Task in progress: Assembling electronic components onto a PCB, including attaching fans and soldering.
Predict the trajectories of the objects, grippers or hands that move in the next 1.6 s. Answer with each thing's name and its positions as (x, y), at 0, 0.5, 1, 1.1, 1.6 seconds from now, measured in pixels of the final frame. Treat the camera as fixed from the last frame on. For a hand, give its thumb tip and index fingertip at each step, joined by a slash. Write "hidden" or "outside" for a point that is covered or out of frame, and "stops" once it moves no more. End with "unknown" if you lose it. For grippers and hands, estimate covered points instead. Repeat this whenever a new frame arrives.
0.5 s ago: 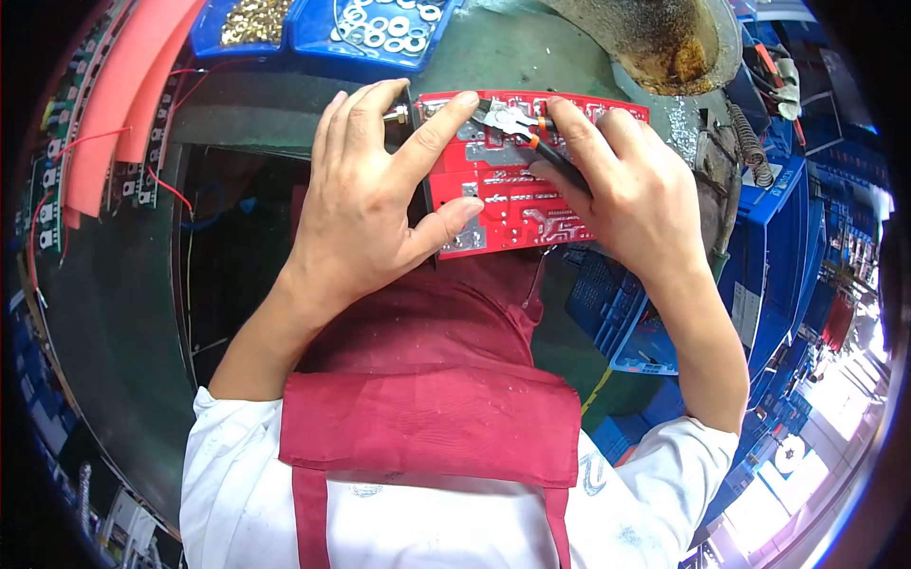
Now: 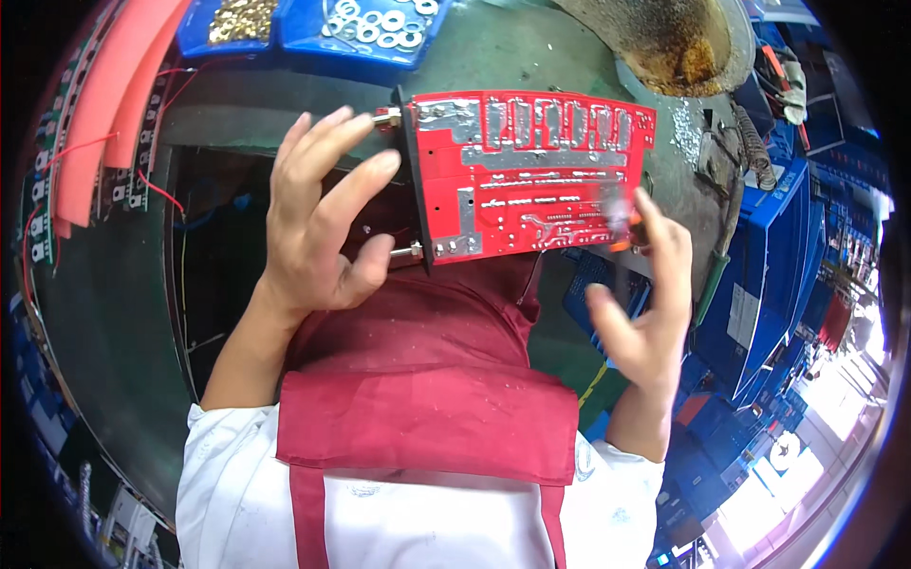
black and orange cutting pliers: (621, 232) (531, 242) (537, 244) (536, 240) (637, 216)
left hand: (386, 229)/(382, 152) (401, 216)/(428, 207) (422, 205)/(463, 191) (418, 205)/(459, 191) (418, 203)/(455, 196)
right hand: (601, 290)/(635, 195) (563, 298)/(569, 221) (561, 305)/(581, 225) (562, 305)/(581, 223) (640, 284)/(678, 217)

